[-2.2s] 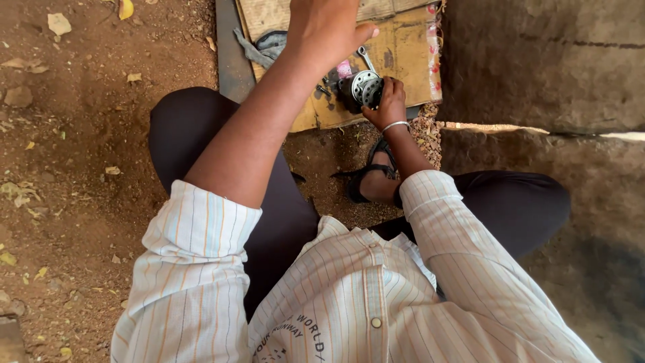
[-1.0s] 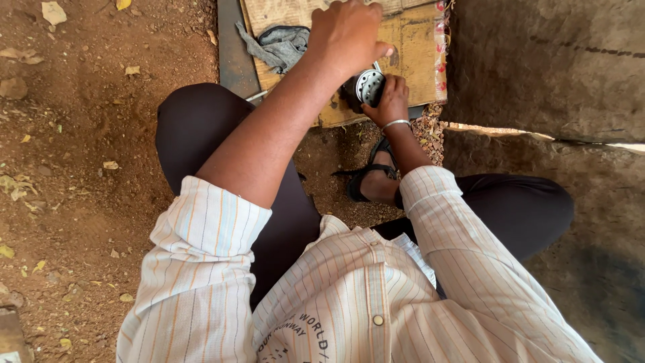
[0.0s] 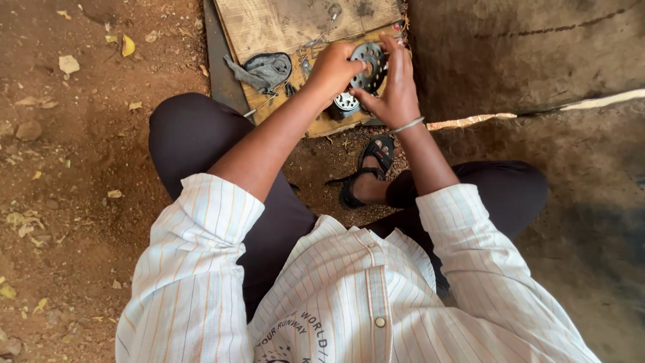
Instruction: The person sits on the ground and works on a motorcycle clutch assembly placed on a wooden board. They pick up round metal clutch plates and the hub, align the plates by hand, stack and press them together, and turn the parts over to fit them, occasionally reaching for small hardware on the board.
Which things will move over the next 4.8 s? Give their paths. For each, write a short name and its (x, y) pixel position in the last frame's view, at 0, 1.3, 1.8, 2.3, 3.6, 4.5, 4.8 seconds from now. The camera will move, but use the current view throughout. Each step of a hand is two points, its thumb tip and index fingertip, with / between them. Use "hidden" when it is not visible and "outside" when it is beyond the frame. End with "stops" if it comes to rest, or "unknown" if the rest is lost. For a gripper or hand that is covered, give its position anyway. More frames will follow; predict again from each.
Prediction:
grey perforated clutch plate: (368, 68) (354, 14) (356, 16) (354, 14) (343, 17) (351, 74) (346, 96)
shiny metal clutch ring: (346, 101) (346, 92) (346, 96) (346, 100) (353, 95) (393, 109) (385, 113)
left hand: (365, 64)/(365, 63) (353, 14)/(350, 19) (354, 14)/(350, 17) (353, 11)/(349, 16) (341, 14)/(339, 15) (348, 68)/(352, 69) (340, 85)/(345, 83)
right hand: (351, 90)/(387, 34) (343, 103)/(352, 84) (337, 99)/(350, 82) (338, 117)/(349, 80) (346, 111)/(360, 79) (377, 130)/(410, 80) (373, 134)/(405, 83)

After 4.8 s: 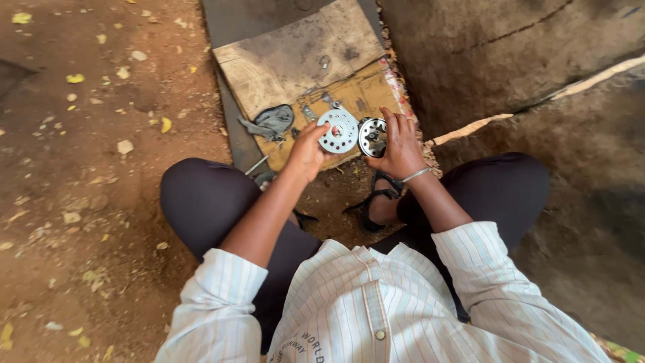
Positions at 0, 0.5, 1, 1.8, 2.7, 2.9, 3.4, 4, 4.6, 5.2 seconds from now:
grey perforated clutch plate: (337, 131) (329, 130) (338, 126) (346, 145) (345, 148) (344, 148) (347, 148) stops
shiny metal clutch ring: (374, 137) (364, 146) (364, 144) hidden hidden hidden hidden hidden hidden hidden
left hand: (327, 123)/(333, 120) (305, 119)/(326, 119) (318, 121)/(333, 118) (328, 133)/(339, 138) (314, 127)/(339, 130) (311, 130)/(351, 125) (320, 125)/(353, 118) (324, 126)/(357, 119) stops
right hand: (368, 158)/(384, 108) (360, 168)/(368, 115) (361, 166)/(369, 112) (357, 166)/(364, 109) (351, 169)/(357, 116) (347, 170)/(355, 117) (345, 175)/(354, 117) (346, 176)/(361, 121) stops

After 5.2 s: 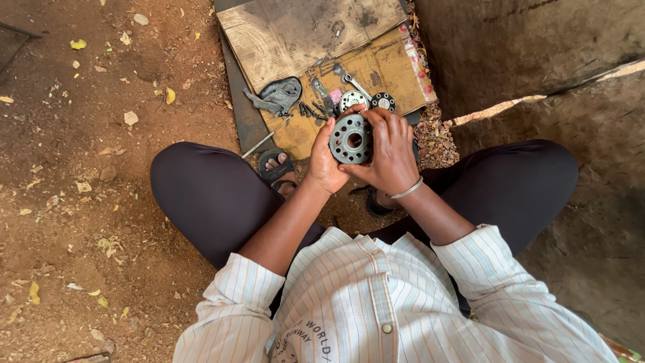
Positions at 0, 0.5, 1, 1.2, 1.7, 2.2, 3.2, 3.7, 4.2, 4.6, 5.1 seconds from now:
left hand: (328, 116)/(359, 107) (325, 114)/(359, 107) (328, 116)/(359, 110) (327, 115)/(359, 108) (324, 114)/(359, 109) (324, 113)/(360, 107) (326, 112)/(361, 106) (329, 111)/(362, 107) (336, 133)/(365, 109) (330, 127)/(362, 113) (330, 125)/(362, 121)
right hand: (344, 169)/(367, 111) (340, 170)/(367, 109) (338, 171)/(367, 111) (337, 172)/(368, 111) (336, 171)/(368, 111) (337, 172)/(367, 112) (338, 170)/(367, 110) (342, 166)/(367, 109) (377, 168)/(408, 92) (344, 183)/(364, 121) (344, 183)/(363, 126)

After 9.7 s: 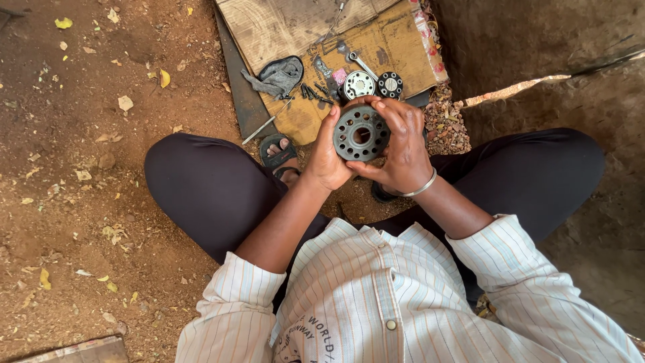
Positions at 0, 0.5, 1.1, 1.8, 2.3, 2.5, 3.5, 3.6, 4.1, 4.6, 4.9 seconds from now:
grey perforated clutch plate: (361, 134) (359, 134) (357, 132) (359, 131) (356, 140) (355, 145) (371, 138) (379, 121) (352, 91) (347, 96) (347, 96)
shiny metal clutch ring: hidden hidden hidden hidden hidden hidden (384, 137) (392, 119) hidden hidden hidden
left hand: (331, 106)/(368, 102) (331, 106)/(366, 103) (327, 105)/(370, 100) (330, 103)/(370, 98) (340, 111)/(365, 103) (335, 112)/(365, 106) (257, 54)/(288, 32) (252, 16)/(267, 6) (312, 20)/(300, 20) (315, 23)/(294, 16) (315, 28)/(296, 19)
right hand: (348, 163)/(380, 105) (348, 161)/(378, 107) (363, 171)/(406, 80) (372, 156)/(404, 80) (360, 168)/(351, 112) (360, 174)/(349, 116) (376, 166)/(382, 106) (386, 147)/(389, 91) (357, 111)/(353, 70) (354, 115)/(346, 74) (354, 116)/(348, 74)

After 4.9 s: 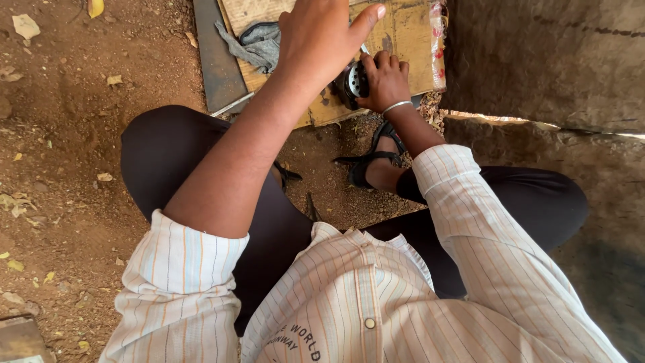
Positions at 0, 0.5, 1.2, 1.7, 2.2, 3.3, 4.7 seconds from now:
grey perforated clutch plate: (358, 80) (359, 83) (357, 89) stops
left hand: (379, 13)/outside (384, 18)/outside (385, 20)/outside (384, 22)/outside (383, 25)/(370, 2) (381, 48)/(359, 17) (364, 62)/(348, 22)
right hand: (360, 104)/(366, 55) (363, 105)/(364, 57) (372, 107)/(356, 62) (368, 107)/(354, 62) (369, 106)/(353, 61) (367, 99)/(354, 75) (367, 111)/(352, 68)

